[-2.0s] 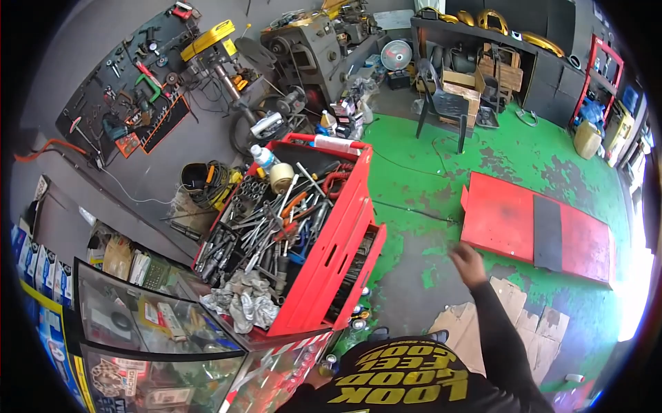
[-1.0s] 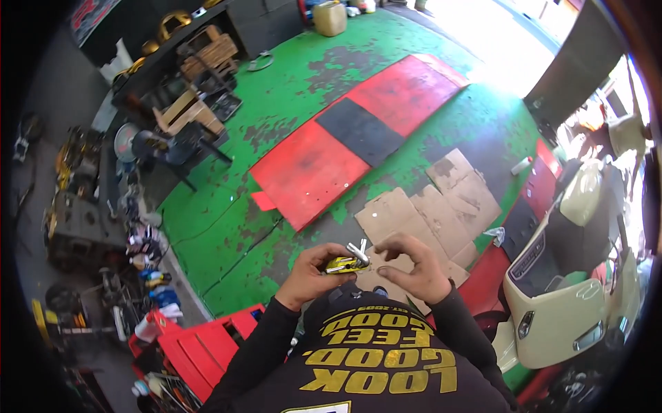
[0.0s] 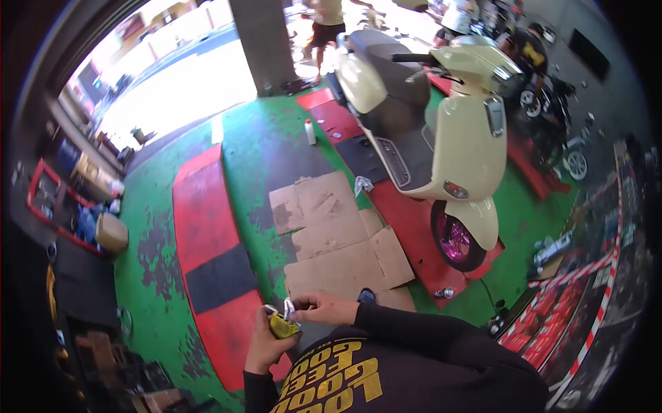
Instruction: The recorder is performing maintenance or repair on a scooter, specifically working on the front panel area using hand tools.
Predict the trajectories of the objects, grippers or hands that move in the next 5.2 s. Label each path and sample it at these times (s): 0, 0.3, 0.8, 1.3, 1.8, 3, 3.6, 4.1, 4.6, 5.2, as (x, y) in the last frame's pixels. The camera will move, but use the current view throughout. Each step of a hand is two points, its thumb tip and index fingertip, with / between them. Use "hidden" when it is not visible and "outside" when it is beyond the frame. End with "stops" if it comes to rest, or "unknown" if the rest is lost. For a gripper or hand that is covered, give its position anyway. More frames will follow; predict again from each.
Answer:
hex key set in yellow holder: (282, 324) (270, 286) (349, 300) (412, 354) (439, 393) (431, 390) (439, 391) (437, 386) stops
left hand: (291, 335)/(279, 317) (275, 296)/(266, 285) (354, 291)/(353, 299) (418, 356)/(410, 356) (441, 397)/(436, 392) (430, 394)/(430, 390) (437, 395)/(437, 391) (434, 390)/(433, 387) (431, 390)/(432, 386) (430, 393)/(429, 388)
right hand: (293, 317)/(296, 315) (321, 278)/(321, 273) (438, 401)/(438, 396) unknown

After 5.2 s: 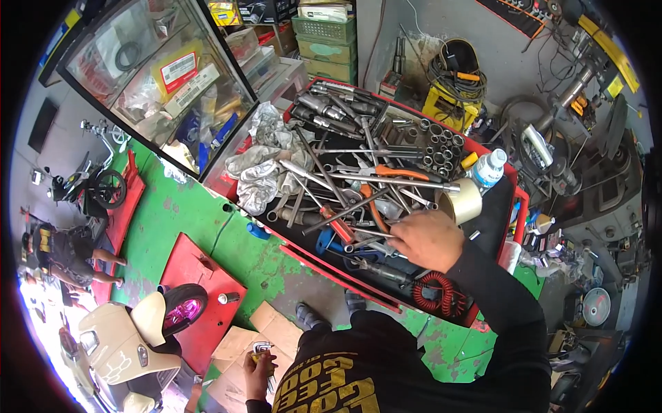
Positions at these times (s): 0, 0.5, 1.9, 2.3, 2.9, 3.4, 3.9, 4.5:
hex key set in yellow holder: (260, 354) (264, 349) outside outside outside outside outside outside
left hand: (264, 356)/(264, 352) (269, 352)/(269, 348) outside outside outside outside outside outside
right hand: (398, 241)/(404, 234) (374, 226)/(371, 218) outside outside outside outside outside outside

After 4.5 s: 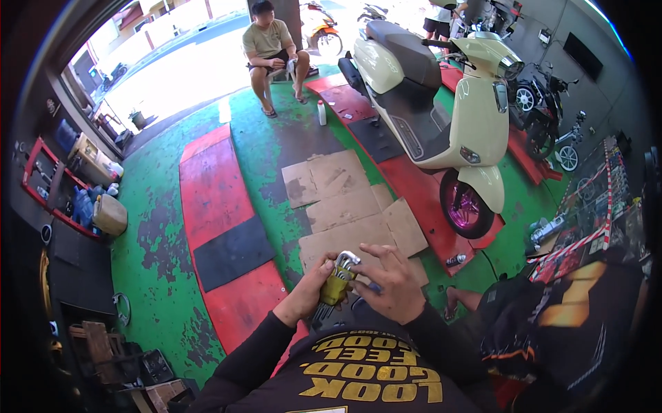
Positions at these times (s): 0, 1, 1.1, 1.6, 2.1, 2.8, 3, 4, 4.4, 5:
hex key set in yellow holder: (336, 285) (343, 141) (340, 127) (323, 101) (298, 93) (342, 63) (364, 51) (400, 55) (398, 50) (405, 44)
left hand: (327, 264)/(342, 263) (328, 136)/(337, 135) (326, 122)/(335, 121) (317, 97)/(325, 102) (295, 92)/(299, 94) (344, 60)/(346, 65) (365, 50)/(368, 55) (400, 57)/(404, 59) (396, 56)/(401, 58) (406, 48)/(408, 43)
right hand: (360, 283)/(355, 270) (356, 142)/(355, 131) (352, 129)/(352, 117) (330, 101)/(332, 92) (303, 92)/(305, 86) (350, 63)/(351, 59) (374, 46)/(376, 42) (405, 56)/(407, 53) (407, 49)/(408, 45) (429, 39)/(432, 37)

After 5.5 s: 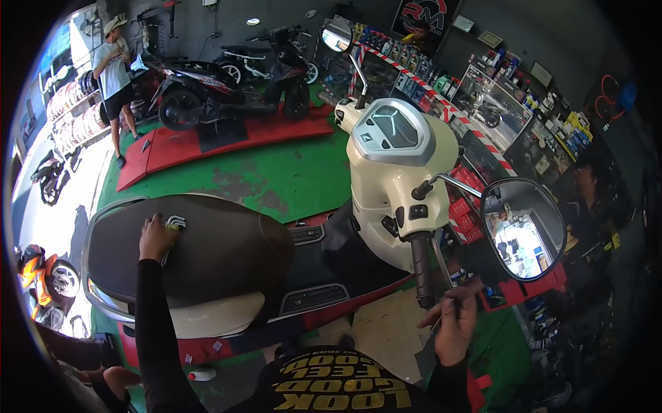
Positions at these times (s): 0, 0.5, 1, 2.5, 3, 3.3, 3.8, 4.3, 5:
thin silver hex key: (434, 328) hidden hidden (415, 225) (405, 209) (404, 211) stops
left hand: (173, 234)/(159, 219) (197, 277)/(181, 258) (258, 277)/(246, 257) (406, 219)/(409, 219) (400, 204)/(404, 205) (398, 206)/(403, 206) (398, 204)/(402, 205) (404, 208)/(408, 209) (403, 207)/(407, 210)
right hand: (446, 303)/(450, 293) (433, 301)/(445, 289) (477, 266)/(489, 249) (425, 233)/(419, 234) (418, 219)/(414, 227) (419, 218)/(413, 231) (413, 225)/(414, 233) (414, 223)/(418, 224) (410, 228)/(411, 227)

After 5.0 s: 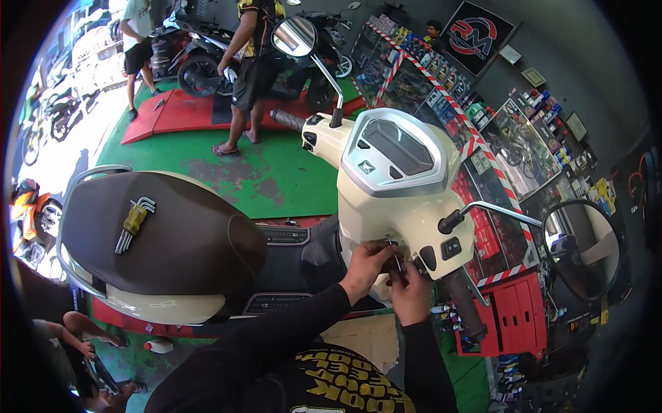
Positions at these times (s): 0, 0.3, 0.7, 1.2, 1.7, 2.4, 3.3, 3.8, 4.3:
left hand: (394, 248)/(398, 253) (389, 246)/(395, 250) (390, 245)/(396, 247) (390, 244)/(396, 245) (390, 246)/(394, 246) (393, 248)/(397, 250) (391, 247)/(398, 248) (385, 244)/(392, 244) (384, 231)/(391, 232)
right hand: (395, 273)/(397, 271) (398, 272)/(401, 266) (401, 270)/(395, 275) (401, 270)/(393, 278) (411, 266)/(398, 272) (406, 269)/(407, 263) (401, 272)/(397, 267) (415, 273)/(404, 266) (393, 259)/(389, 249)

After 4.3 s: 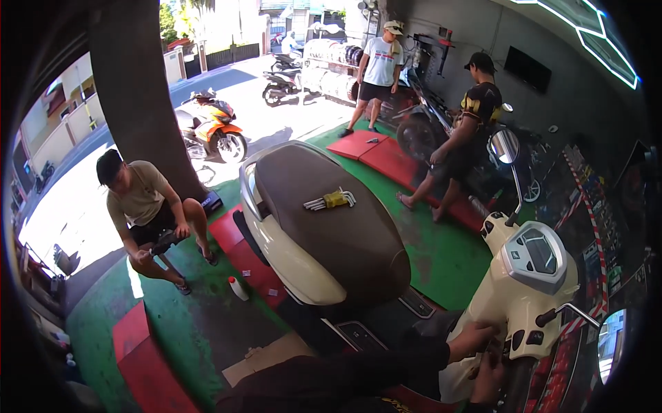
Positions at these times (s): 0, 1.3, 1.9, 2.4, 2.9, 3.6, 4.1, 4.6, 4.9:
thin silver hex key: hidden hidden hidden (499, 371) (502, 348) (501, 346) (501, 338) hidden hidden
left hand: (495, 330)/(498, 335) outside/(474, 407) (538, 396)/(536, 392) (476, 352)/(482, 349) (491, 355)/(502, 345) (494, 353)/(499, 348) (497, 345)/(495, 345) (495, 341)/(492, 339) (494, 337)/(492, 334)
right hand: (486, 353)/(488, 347) outside outside (490, 388)/(492, 378) (493, 362)/(495, 353) (499, 351)/(504, 342) (499, 341)/(503, 336) (500, 335)/(505, 327) (499, 329)/(503, 325)

